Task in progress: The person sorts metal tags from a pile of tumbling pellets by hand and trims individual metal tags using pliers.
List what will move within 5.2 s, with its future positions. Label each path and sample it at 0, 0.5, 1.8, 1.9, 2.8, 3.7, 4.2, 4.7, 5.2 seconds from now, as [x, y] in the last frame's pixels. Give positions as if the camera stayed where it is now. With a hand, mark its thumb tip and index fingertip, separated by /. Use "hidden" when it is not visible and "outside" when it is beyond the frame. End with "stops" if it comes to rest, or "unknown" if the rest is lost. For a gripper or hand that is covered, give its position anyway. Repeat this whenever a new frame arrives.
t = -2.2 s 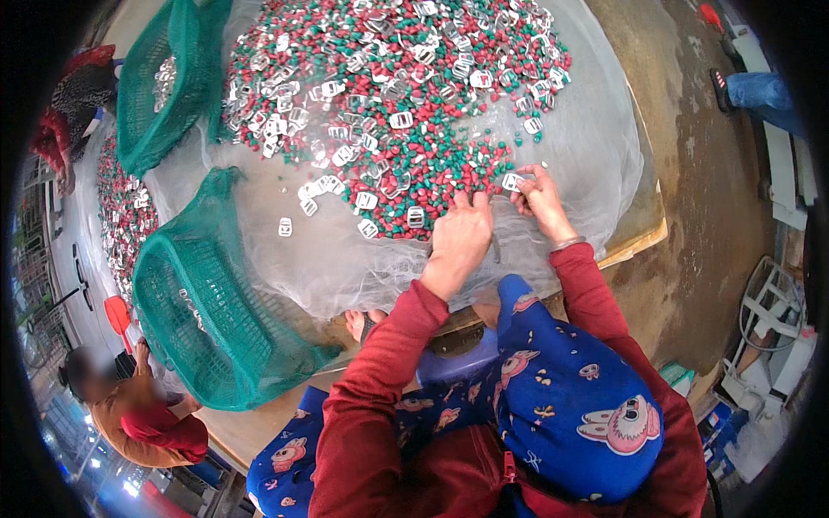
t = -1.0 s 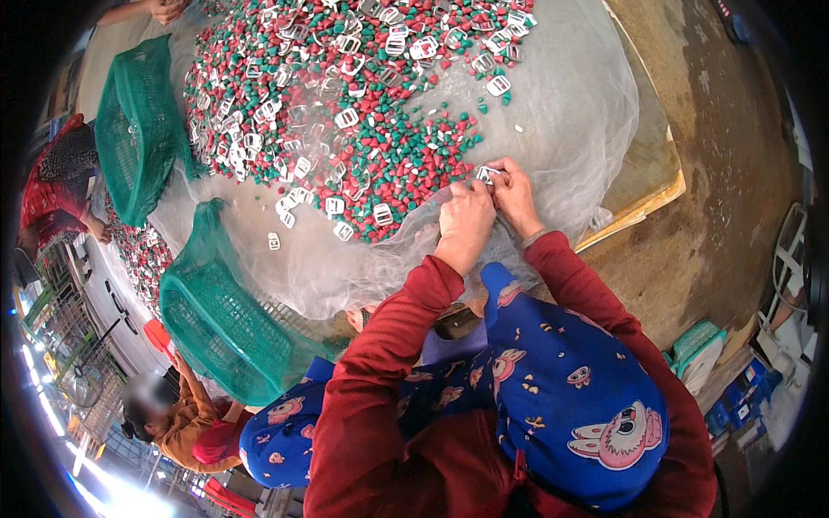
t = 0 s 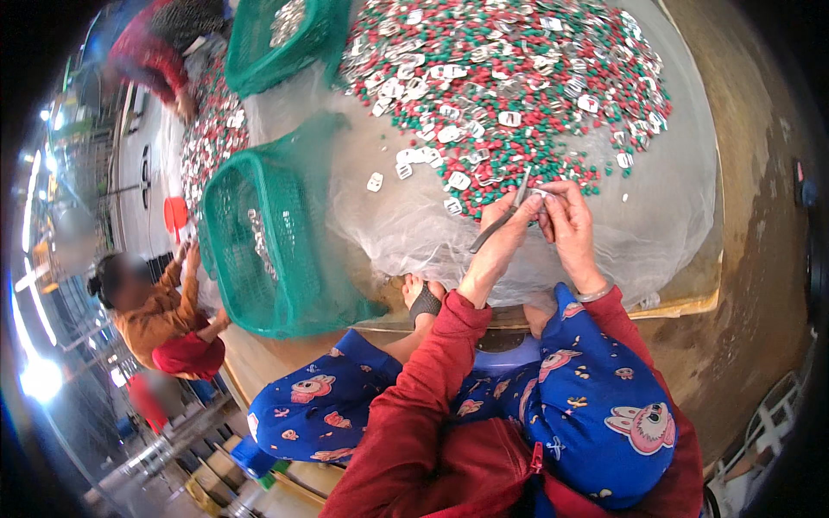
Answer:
dark-handled pliers: [506, 212] [514, 224] [509, 220] [514, 220] [515, 229] [527, 231] [529, 226] [528, 225] [534, 236]
silver slotted metal tag: [538, 194] [535, 203] [537, 207] [541, 209] [538, 211] [548, 207] stops
left hand: [539, 197]/[543, 203] [539, 205]/[543, 209] [531, 208]/[531, 212] [534, 210]/[534, 215] [529, 215]/[520, 205] [539, 226]/[535, 204] [540, 221]/[530, 201] [548, 225]/[535, 204] [544, 226]/[534, 209]

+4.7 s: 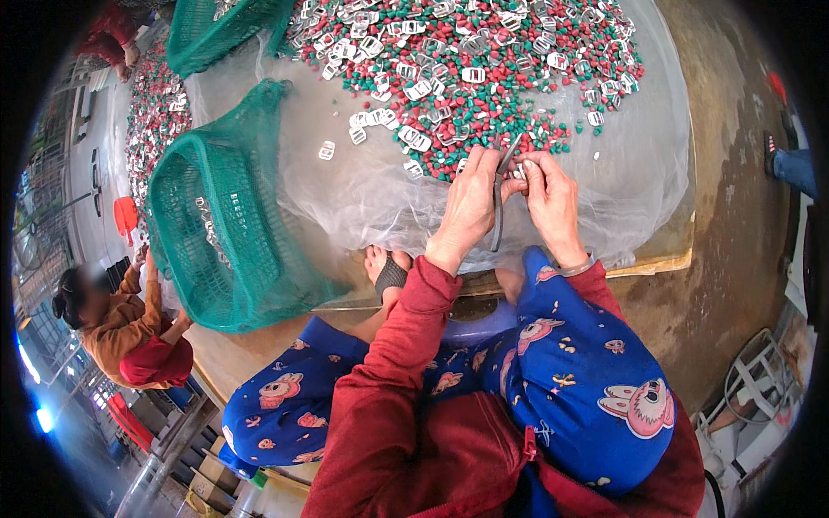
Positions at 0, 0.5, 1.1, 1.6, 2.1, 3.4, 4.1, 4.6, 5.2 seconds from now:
dark-handled pliers: [499, 185] [506, 196] [479, 182] [485, 199] [495, 211] [466, 198] [486, 206] [498, 207] [501, 218]
silver slotted metal tag: [518, 170] [523, 168] [509, 157] [523, 167] [533, 171] [515, 190] [519, 159] [514, 166] [517, 179]
left hand: [521, 184]/[506, 162] [517, 185]/[506, 168] [500, 171]/[487, 153] [498, 182]/[494, 161] [512, 188]/[506, 169] [496, 195]/[487, 197] [499, 190]/[490, 189] [500, 186]/[491, 178] [502, 195]/[489, 196]
right hand: [529, 161]/[523, 160] [533, 157]/[525, 156] [518, 162]/[508, 157] [533, 152]/[520, 152] [537, 157]/[521, 162] [518, 166]/[506, 179] [527, 162]/[531, 156] [517, 175]/[511, 149] [524, 168]/[510, 166]

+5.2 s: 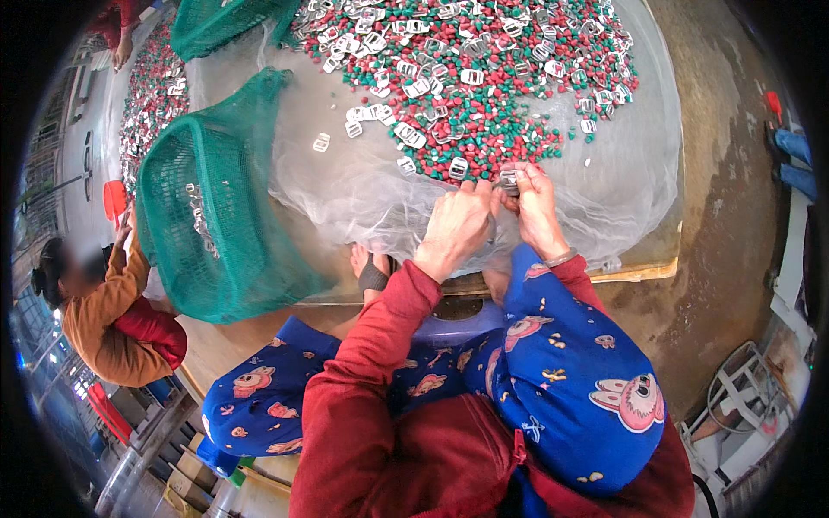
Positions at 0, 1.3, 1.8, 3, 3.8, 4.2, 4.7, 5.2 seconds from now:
dark-handled pliers: [492, 218] [499, 208] [487, 221] [532, 218] [380, 223] [303, 229] stops
silver slotted metal tag: [509, 180] [509, 169] [520, 180] [553, 183] [503, 147] [466, 141] [483, 152] [509, 141]
left hand: [495, 195]/[481, 195] [499, 187]/[490, 180] [501, 191]/[494, 198] [538, 198]/[528, 194] [290, 231]/[266, 216] [459, 159]/[459, 140] [472, 154]/[474, 149] [503, 166]/[498, 142]
right hand: [517, 170]/[503, 167] [521, 161]/[504, 153] [527, 163]/[515, 160] [551, 184]/[548, 178] [498, 147]/[492, 138] [481, 140]/[466, 127] [501, 152]/[490, 141] [516, 150]/[497, 125]

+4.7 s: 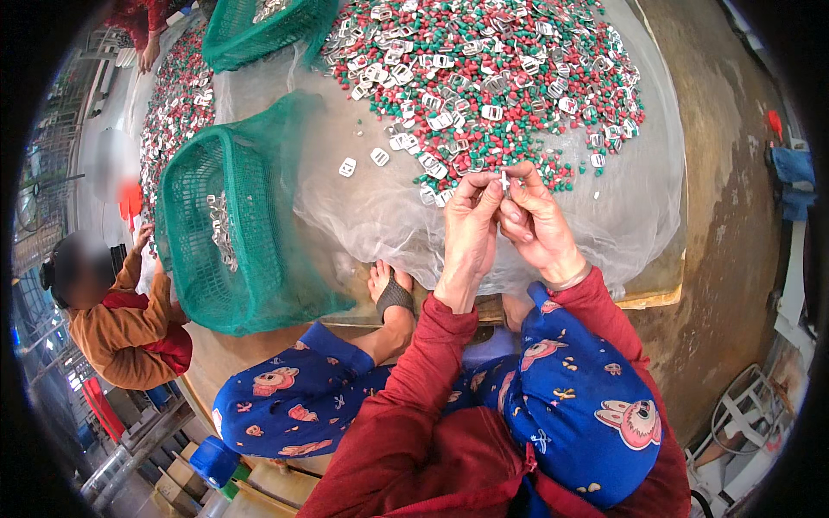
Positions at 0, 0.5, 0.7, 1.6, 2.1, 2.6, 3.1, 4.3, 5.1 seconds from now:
silver slotted metal tag: [504, 183] [527, 173] [508, 177] [459, 193] [467, 192] [459, 197] [465, 189] [521, 157] [390, 165]
left hand: [494, 184]/[496, 180] [521, 196]/[517, 174] [511, 198]/[501, 173] [459, 200]/[458, 195] [464, 205]/[461, 191] [454, 208]/[453, 193] [457, 207]/[454, 192] [424, 176]/[423, 167] [369, 182]/[368, 174]
right hand: [520, 183]/[511, 172] [534, 181]/[517, 158] [520, 178]/[500, 159] [472, 191]/[447, 182] [479, 187]/[455, 180] [469, 191]/[449, 177] [472, 191]/[455, 176] [522, 165]/[509, 151] [396, 161]/[389, 165]

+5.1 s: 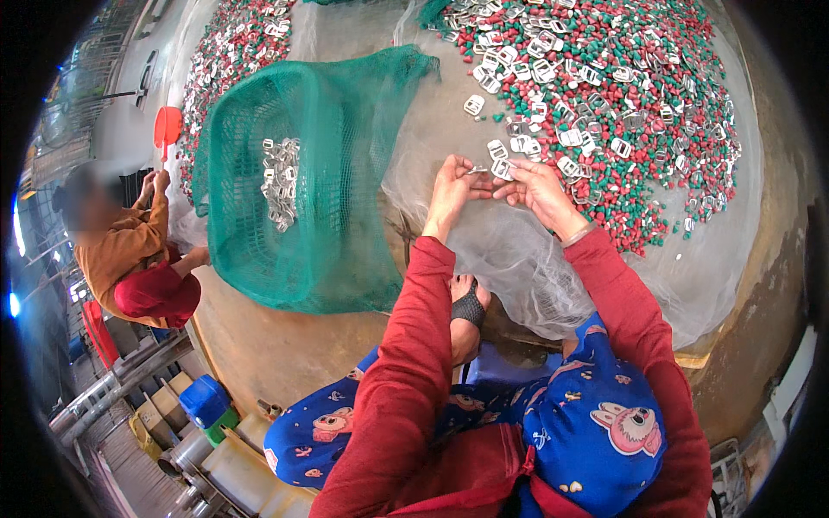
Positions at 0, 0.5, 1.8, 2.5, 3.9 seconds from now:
silver slotted metal tag: [504, 168] [500, 178] [496, 190] hidden [500, 194]
silver slotted metal tag: [475, 170] [479, 180] [489, 192] hidden [490, 199]
left hand: [470, 176]/[471, 167] [481, 184]/[472, 183] [494, 198]/[484, 199] [508, 198]/[499, 193] [488, 203]/[482, 207]
right hand: [513, 166]/[502, 167] [507, 179]/[507, 168] [503, 188]/[503, 180] [508, 183]/[508, 179] [503, 198]/[500, 187]

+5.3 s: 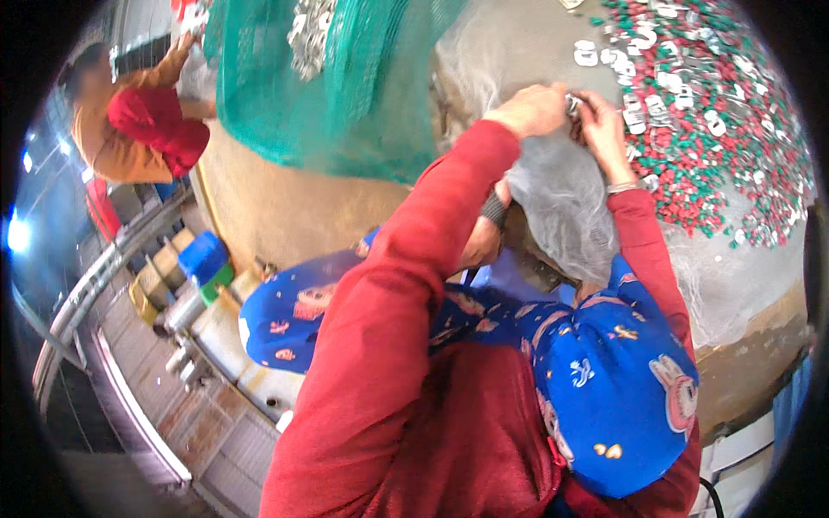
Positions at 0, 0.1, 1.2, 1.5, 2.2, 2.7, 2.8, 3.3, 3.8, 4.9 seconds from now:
silver slotted metal tag: [573, 106] [581, 95] [683, 178] [717, 166] [589, 73] [566, 71] [563, 86] [561, 106] [562, 109] [585, 101]
silver slotted metal tag: hidden hidden hidden [743, 60] [526, 121] [535, 70] [535, 86] [543, 100] [549, 106] [566, 110]
left hand: [558, 99]/[551, 89] [529, 76]/[533, 82] [746, 57]/[713, 20] [739, 68]/[730, 67] [507, 116]/[536, 90] [537, 72]/[542, 78] [539, 86]/[541, 92] [545, 107]/[536, 103] [546, 112]/[538, 107] [561, 119]/[566, 107]
right hand: [585, 102]/[577, 89] [593, 101]/[584, 89] [695, 186]/[681, 155] [731, 178]/[709, 146] [591, 82]/[590, 61] [578, 77]/[573, 69] [572, 90]/[570, 82] [570, 110]/[574, 103] [573, 122]/[574, 105] [596, 116]/[590, 106]

